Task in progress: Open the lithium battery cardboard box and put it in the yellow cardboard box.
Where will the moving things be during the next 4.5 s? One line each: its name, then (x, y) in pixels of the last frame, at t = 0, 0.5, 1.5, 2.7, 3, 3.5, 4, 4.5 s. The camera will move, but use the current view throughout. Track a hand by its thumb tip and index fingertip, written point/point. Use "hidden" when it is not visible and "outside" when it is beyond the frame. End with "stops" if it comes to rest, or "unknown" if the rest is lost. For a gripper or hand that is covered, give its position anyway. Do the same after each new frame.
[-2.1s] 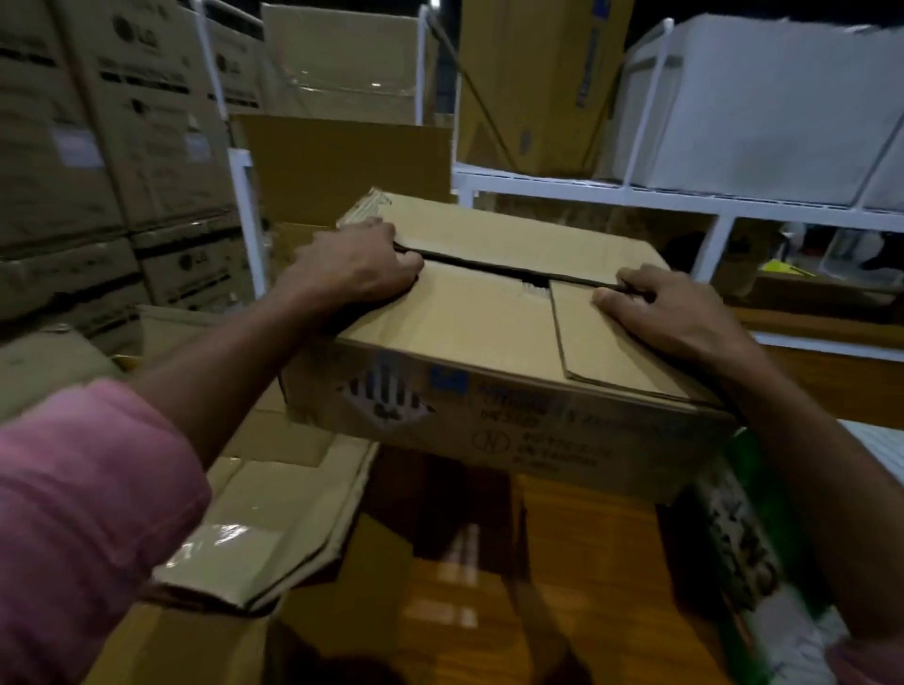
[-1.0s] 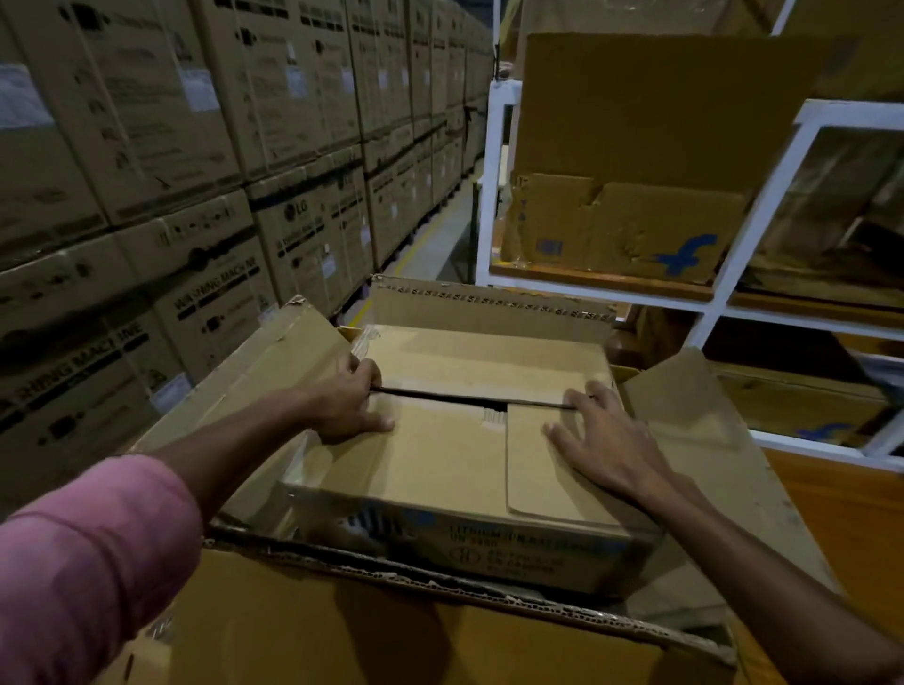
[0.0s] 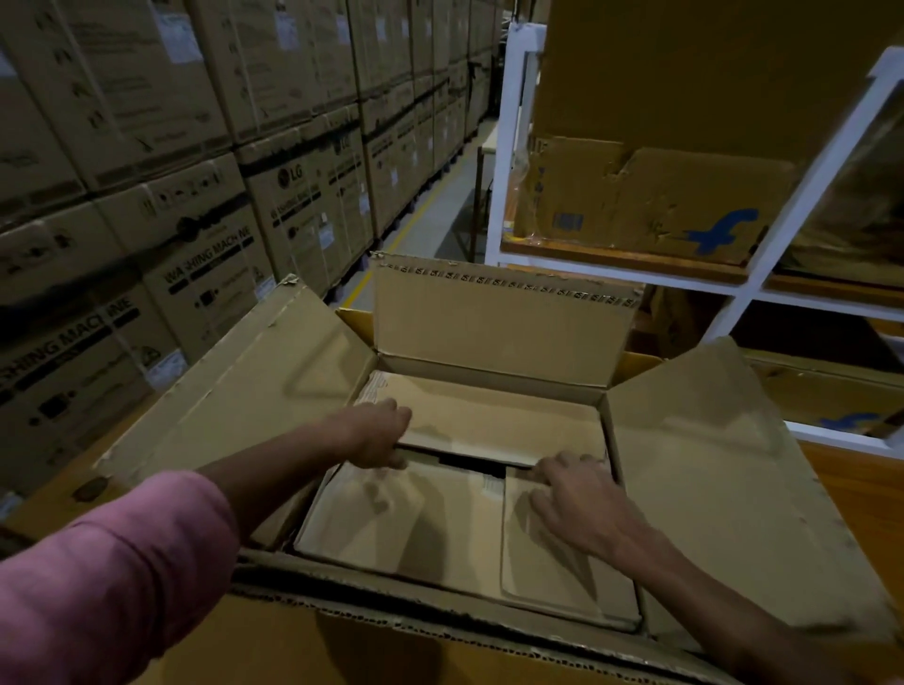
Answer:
brown lithium battery cardboard box: (473, 501) (474, 480) (483, 489) (485, 476) (469, 480) (477, 476) (467, 476) (452, 487)
left hand: (406, 461)/(400, 428) (472, 427)/(465, 396) (504, 464)/(503, 459) (511, 510)/(491, 509) (483, 577)/(484, 541) (480, 569)/(483, 545) (393, 518)/(351, 468) (391, 524)/(339, 468)
right hand: (532, 492)/(539, 480) (529, 406)/(535, 354) (524, 391)/(522, 396) (558, 562)/(525, 551) (507, 575)/(495, 563) (437, 442)/(416, 451) (399, 431)/(389, 438) (453, 424)/(459, 382)

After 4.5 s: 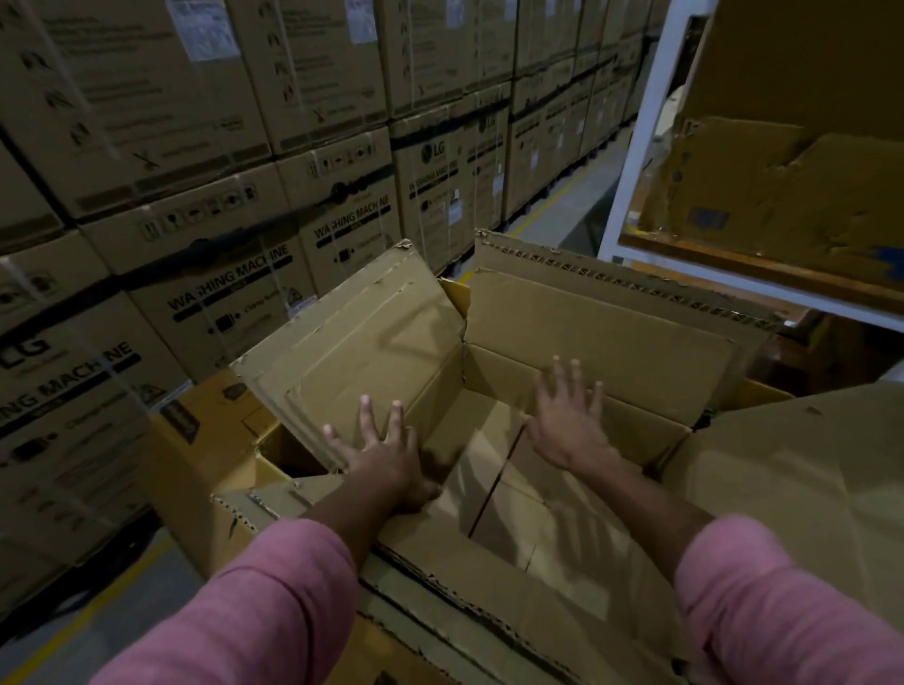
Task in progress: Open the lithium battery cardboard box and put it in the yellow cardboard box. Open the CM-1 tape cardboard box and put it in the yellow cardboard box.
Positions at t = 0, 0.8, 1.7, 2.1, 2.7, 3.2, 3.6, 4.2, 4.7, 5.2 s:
brown lithium battery cardboard box: (516, 473) (522, 469) (782, 613) stops
left hand: (445, 485)/(411, 422) (450, 480)/(417, 417) (516, 437)/(491, 389) (783, 442)/(779, 358) outside unknown
right hand: (525, 410)/(541, 371) (553, 396)/(573, 351) (570, 408)/(582, 375) (775, 428)/(786, 374) outside unknown

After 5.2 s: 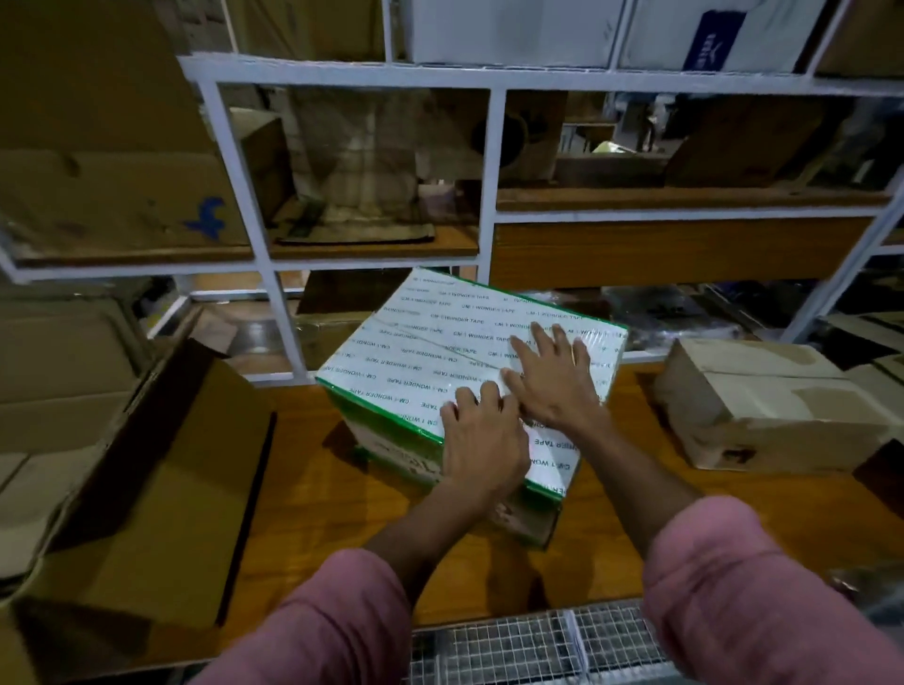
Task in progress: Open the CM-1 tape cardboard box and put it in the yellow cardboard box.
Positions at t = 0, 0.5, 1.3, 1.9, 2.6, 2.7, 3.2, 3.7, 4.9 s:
green and white CM-1 tape box: (466, 395) (493, 401) (470, 413) (465, 420) (466, 425) (464, 425) (457, 424) (448, 423) (457, 430)
left hand: (512, 427)/(503, 410) (454, 388)/(451, 367) (419, 443)/(392, 385) (391, 466)/(395, 401) (393, 420)/(382, 409) (390, 438)/(380, 414) (393, 507)/(362, 439) (398, 533)/(381, 470) (397, 477)/(379, 432)
right hand: (508, 366)/(516, 333) (454, 405)/(468, 369) (471, 474)/(471, 423) (493, 440)/(502, 401) (490, 423)/(501, 399) (488, 435)/(498, 404) (498, 503)/(512, 451) (504, 521)/(505, 489) (469, 452)/(490, 423)

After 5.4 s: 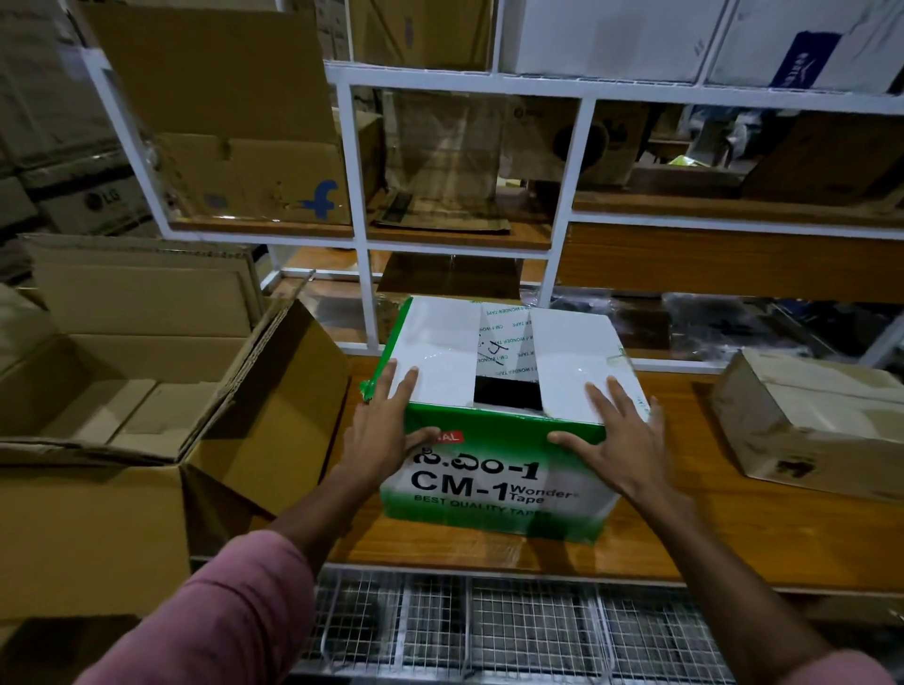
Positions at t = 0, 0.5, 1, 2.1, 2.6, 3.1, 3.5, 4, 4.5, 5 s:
green and white CM-1 tape box: (501, 419) (502, 418) (501, 420) (407, 170) (44, 152) outside outside outside (5, 343) (8, 357)
left hand: (439, 430)/(412, 367) (446, 433)/(411, 366) (447, 439)/(425, 366) (278, 202)/(248, 71) outside outside outside outside outside outside
right hand: (554, 429)/(589, 381) (561, 445)/(600, 390) (561, 455)/(595, 392) (499, 205)/(546, 119) (136, 164)/(173, 74) outside outside outside (49, 364)/(83, 321) outside/(73, 331)

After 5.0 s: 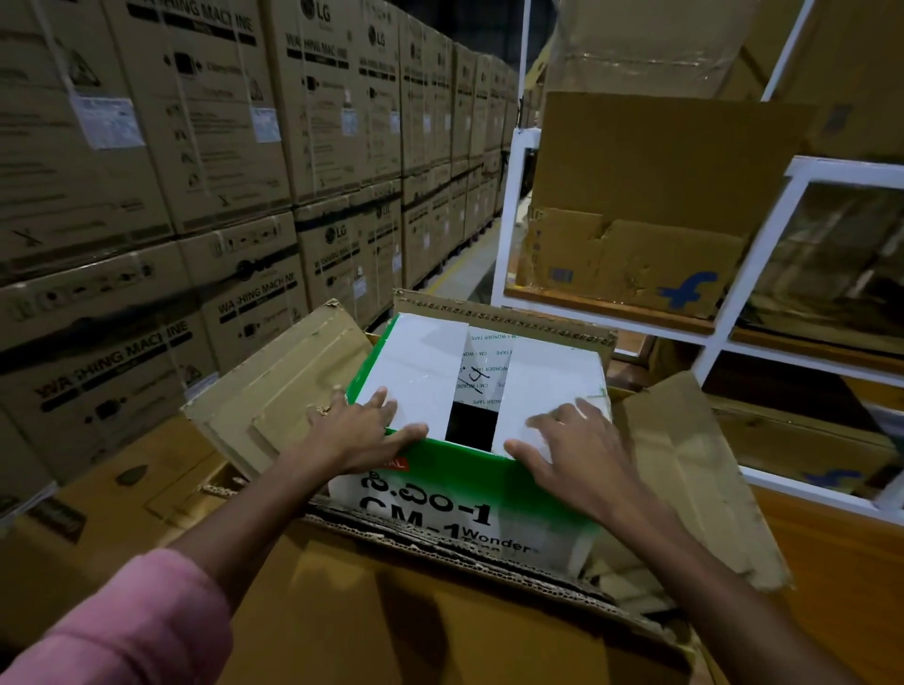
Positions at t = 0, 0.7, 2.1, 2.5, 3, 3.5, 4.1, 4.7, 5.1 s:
green and white CM-1 tape box: (473, 445) (475, 443) (483, 448) (474, 448) (467, 447) (471, 458) (470, 470) (475, 456) (473, 448)
left hand: (424, 426)/(394, 397) (544, 431)/(542, 415) (412, 397)/(380, 358) (420, 391)/(379, 360) (401, 382)/(388, 381) (459, 297)/(446, 303) (464, 426)/(447, 441) (461, 426)/(440, 441) (471, 447)/(449, 435)
right hand: (507, 438)/(526, 425) (552, 378)/(583, 373) (558, 444)/(553, 445) (540, 448)/(553, 449) (505, 429)/(524, 456) (572, 345)/(559, 351) (492, 463)/(488, 461) (508, 473)/(506, 459) (499, 457)/(506, 401)

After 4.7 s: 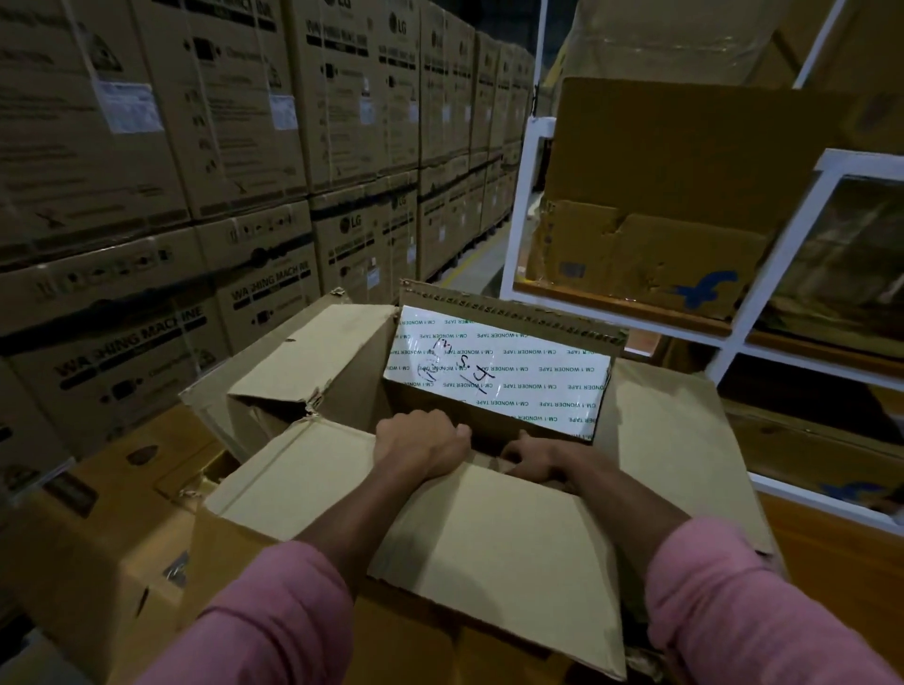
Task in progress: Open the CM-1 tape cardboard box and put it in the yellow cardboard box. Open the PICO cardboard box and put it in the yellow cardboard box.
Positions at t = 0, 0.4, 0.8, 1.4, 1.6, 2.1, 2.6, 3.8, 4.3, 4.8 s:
green and white CM-1 tape box: (473, 452) (472, 444) (460, 429) (465, 427) (461, 427) (463, 429) (463, 429) hidden hidden hidden
left hand: (459, 420)/(439, 435) (469, 443)/(448, 429) (468, 422)/(448, 421) (470, 413)/(450, 413) (471, 411)/(452, 417) (474, 410)/(459, 424) (625, 439)/(607, 416) outside outside outside
right hand: (507, 470)/(507, 456) (499, 454)/(508, 397) (513, 371)/(528, 317) (515, 390)/(531, 336) (524, 412)/(534, 369) (568, 414)/(578, 395) (673, 467)/(675, 432) outside outside outside

